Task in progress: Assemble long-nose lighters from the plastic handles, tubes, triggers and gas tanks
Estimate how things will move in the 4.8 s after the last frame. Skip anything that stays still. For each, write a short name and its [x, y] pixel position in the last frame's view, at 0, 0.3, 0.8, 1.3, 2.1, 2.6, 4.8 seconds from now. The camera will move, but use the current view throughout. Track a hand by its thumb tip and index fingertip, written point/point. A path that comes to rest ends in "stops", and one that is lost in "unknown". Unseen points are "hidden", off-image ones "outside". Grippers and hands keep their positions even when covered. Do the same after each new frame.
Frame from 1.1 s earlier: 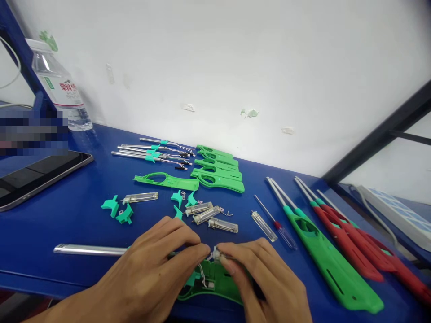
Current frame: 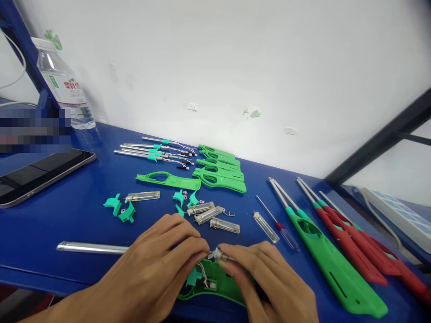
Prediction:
open green lighter handle with metal tube and trigger: [198, 280] [198, 281] [198, 281] [197, 282] [194, 275] stops
left hand: [203, 248]/[211, 263] [195, 250]/[211, 262] [191, 251]/[212, 262] [184, 255]/[212, 262] [163, 256]/[192, 244] [176, 251]/[185, 235] [181, 253]/[188, 248]
right hand: [229, 258]/[221, 249] [225, 262]/[218, 251] [227, 262]/[218, 253] [227, 264]/[217, 255] [222, 264]/[215, 256] [221, 261]/[214, 252] unknown

